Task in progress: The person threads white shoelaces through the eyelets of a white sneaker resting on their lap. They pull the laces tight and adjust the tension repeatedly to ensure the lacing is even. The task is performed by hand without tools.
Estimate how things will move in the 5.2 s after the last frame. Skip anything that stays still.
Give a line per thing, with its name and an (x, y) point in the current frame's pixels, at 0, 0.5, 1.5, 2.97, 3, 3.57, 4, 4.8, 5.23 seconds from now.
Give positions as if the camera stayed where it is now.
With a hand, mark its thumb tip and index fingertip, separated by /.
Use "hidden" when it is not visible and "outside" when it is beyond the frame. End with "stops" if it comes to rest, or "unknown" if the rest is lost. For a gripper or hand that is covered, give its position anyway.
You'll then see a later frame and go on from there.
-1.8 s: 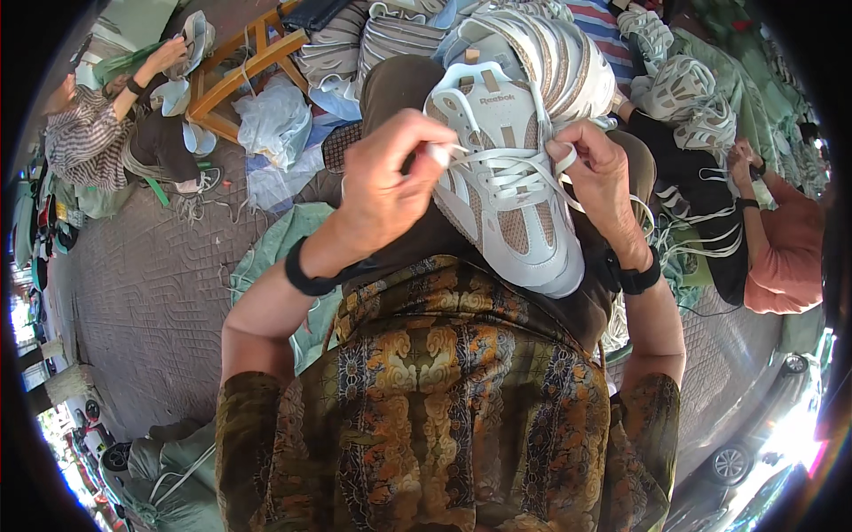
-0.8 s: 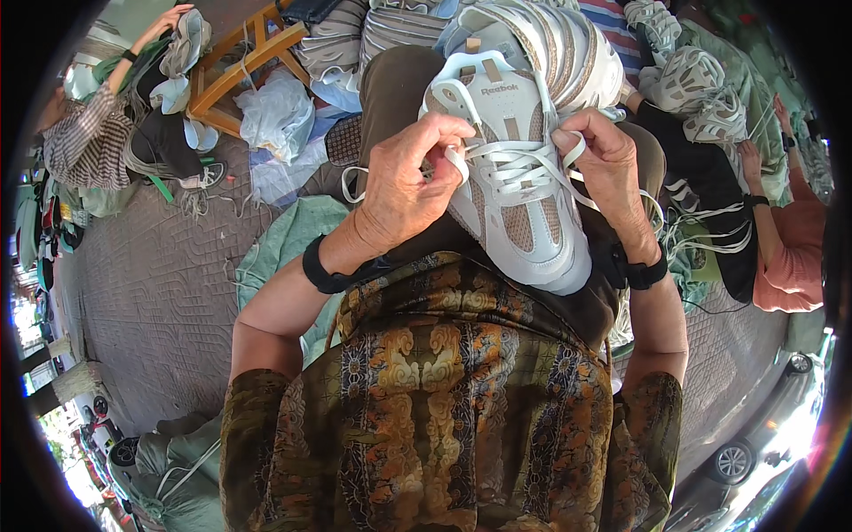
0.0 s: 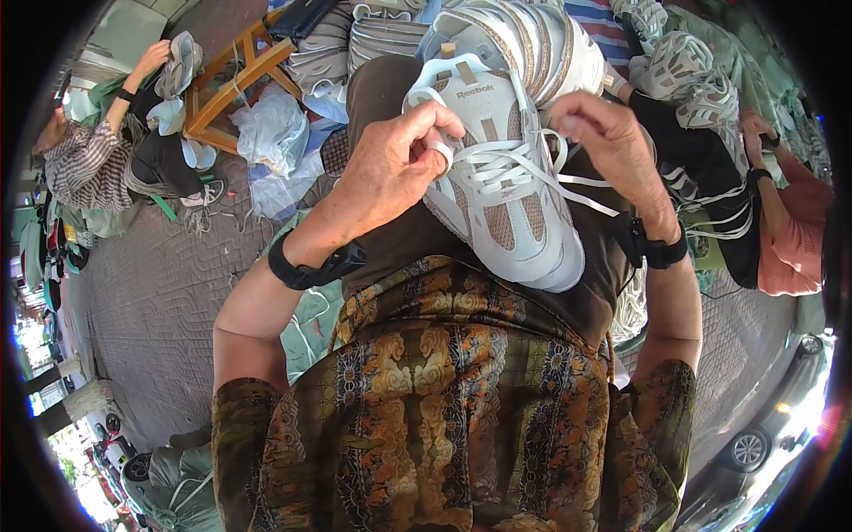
white shoelace: (498, 160) (505, 160) (499, 163) (488, 161) (489, 163) (505, 153) (501, 148) (481, 147) (489, 149)
left hand: (437, 157)/(455, 139) (451, 138)/(465, 114) (469, 140)/(456, 133) (498, 49)/(491, 46) (482, 76)/(475, 71) (485, 141)/(471, 133) (427, 126)/(412, 130) (205, 194)/(206, 200) (291, 159)/(292, 153)
right hand: (562, 123)/(555, 119) (548, 125)/(526, 106) (531, 129)/(513, 125) (560, 200)/(556, 177) (557, 201)/(554, 179) (648, 130)/(636, 131) (641, 113)/(630, 111) (550, 114)/(531, 116) (548, 144)/(539, 147)

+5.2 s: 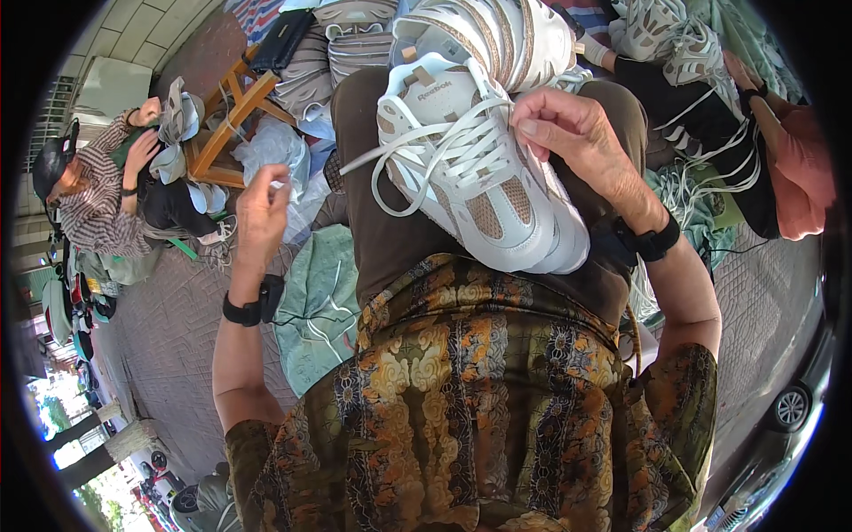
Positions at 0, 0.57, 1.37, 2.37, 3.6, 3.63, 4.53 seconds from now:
left hand: (290, 184)/(290, 179) (449, 186)/(455, 166) (456, 179)/(450, 163) (433, 176)/(425, 155) (433, 159)/(432, 147) (426, 149)/(427, 140) (449, 153)/(446, 143)
right hand: (523, 124)/(515, 129) (501, 161)/(498, 151) (479, 159)/(484, 155) (499, 114)/(484, 101) (496, 110)/(485, 98) (495, 109)/(485, 98) (509, 110)/(500, 97)

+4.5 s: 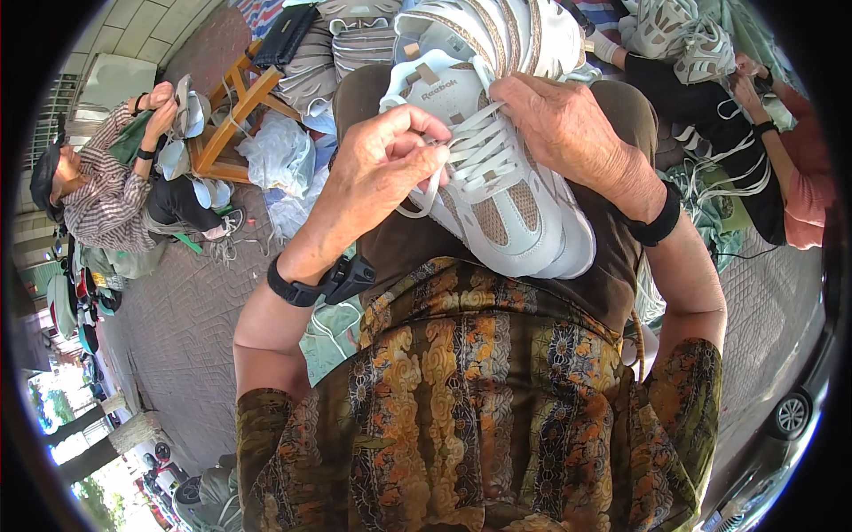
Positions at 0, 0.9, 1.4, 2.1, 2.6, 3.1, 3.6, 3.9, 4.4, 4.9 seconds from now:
white and beige sneaker: (486, 168) (482, 166) (485, 168) (482, 165) (480, 162) (480, 161) (476, 164) (474, 165) (470, 169) (464, 178)
white shoelace: (477, 144) (474, 139) (474, 142) (477, 143) (473, 143) (475, 141) (466, 141) (466, 140) (460, 140) (137, 305)
left hand: (450, 154)/(447, 143) (423, 179)/(428, 161) (433, 156)/(436, 132) (406, 166)/(397, 148) (410, 164)/(403, 155) (425, 154)/(417, 143) (381, 154)/(371, 155) (355, 161)/(345, 168) (282, 201)/(288, 206) (93, 310)/(118, 261)
right hand: (513, 108)/(503, 96) (699, 62)/(688, 43) (734, 23)/(722, 5) (570, 74)/(555, 59) (496, 98)/(482, 86) (493, 99)/(479, 90) (487, 101)/(474, 93) (489, 101)/(476, 97) (484, 96)/(471, 101) (136, 341)/(208, 295)

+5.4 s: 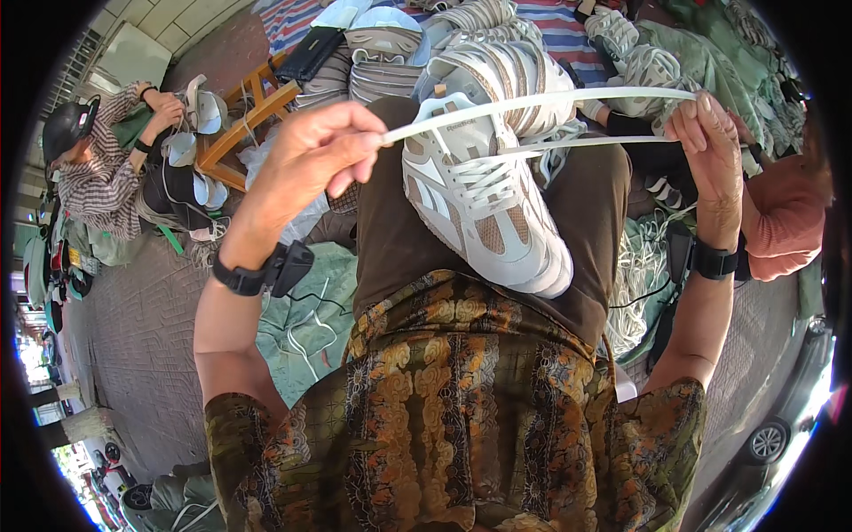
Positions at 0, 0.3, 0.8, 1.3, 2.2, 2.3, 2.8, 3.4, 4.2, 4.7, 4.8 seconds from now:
white shoelace: (513, 133) (495, 159) (484, 182) (488, 172) (491, 183) (491, 183) (488, 181) (479, 185) (481, 168) (468, 176) (472, 177)
left hand: (379, 139)/(384, 146) (457, 148)/(451, 155) (464, 133)/(479, 132) (449, 105)/(453, 93) (469, 119)/(475, 106) (468, 119)/(475, 106) (461, 110)/(464, 103) (454, 159)/(451, 150) (302, 193)/(297, 189) (243, 300)/(241, 303) (244, 309)/(242, 312)
right hand: (701, 99)/(684, 115) (622, 115)/(616, 108) (471, 142)/(448, 141) (501, 131)/(505, 134) (506, 151)/(496, 142) (503, 152)/(494, 145) (504, 152)/(508, 145) (491, 158)/(485, 150) (551, 102)/(538, 98) (416, 133)/(427, 130) (431, 118)/(441, 111)

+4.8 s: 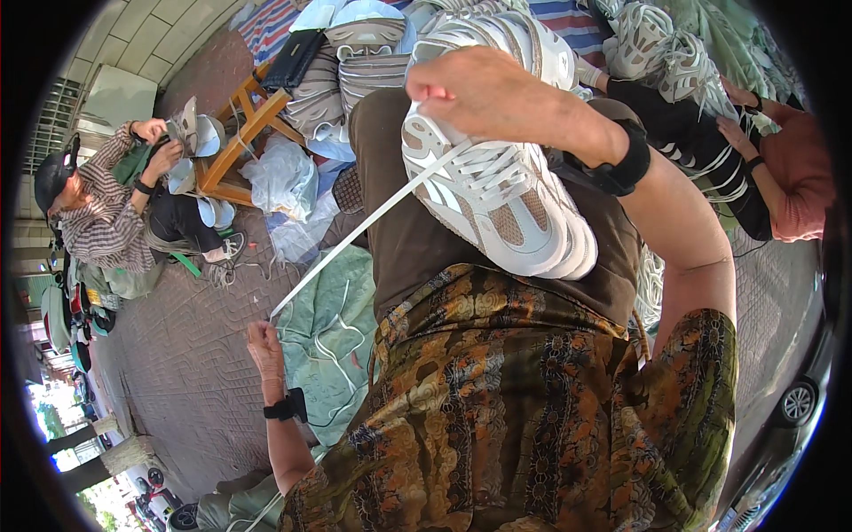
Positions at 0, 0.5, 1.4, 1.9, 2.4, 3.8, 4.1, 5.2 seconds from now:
white shoelace: (477, 160) (471, 163) (505, 149) (463, 161) (471, 166) (376, 289) (391, 229) (481, 193)
left hand: (267, 328)/(265, 331) (283, 330)/(283, 332) (455, 142)/(472, 150) (345, 199)/(355, 189) (392, 164)/(395, 156) unknown
right hand: (421, 109)/(430, 100) (491, 134)/(493, 129) (665, 10)/(623, 9) (669, 57)/(650, 55) (522, 158)/(516, 155) (404, 292)/(402, 288) (424, 228)/(411, 216) (494, 196)/(512, 200)

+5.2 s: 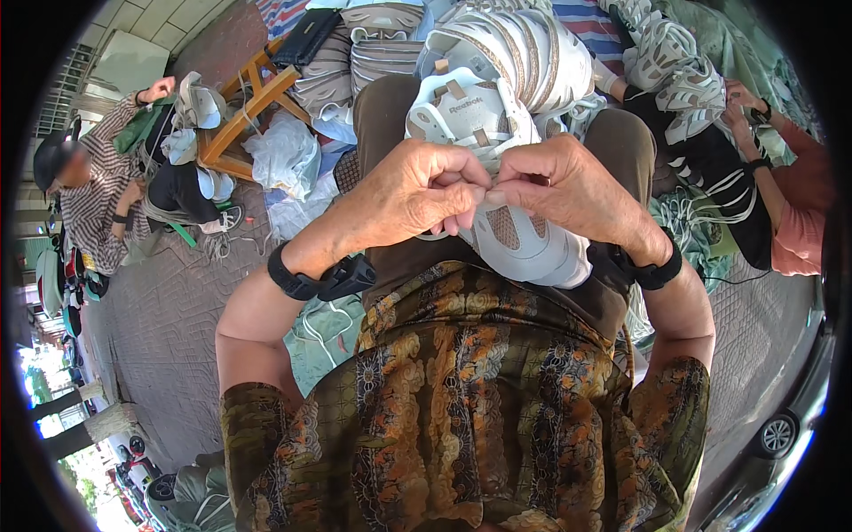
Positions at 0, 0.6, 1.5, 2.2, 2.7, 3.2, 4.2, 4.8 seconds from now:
white shoelace: (482, 194) (485, 170) (486, 173) (490, 175) (495, 172) (501, 171) (506, 169) (501, 160)
left hand: (483, 195)/(484, 198) (458, 146)/(446, 142) (450, 151)/(447, 145) (451, 160)/(435, 158) (473, 146)/(470, 138) (468, 136)/(468, 141) (478, 138)/(481, 140) (474, 143)/(471, 142)
right hand: (495, 198)/(513, 204) (464, 106)/(466, 97) (464, 107)/(465, 94) (465, 109)/(466, 99) (472, 101)/(469, 89) (486, 94)/(474, 80) (520, 137)/(514, 127) (620, 92)/(619, 91)

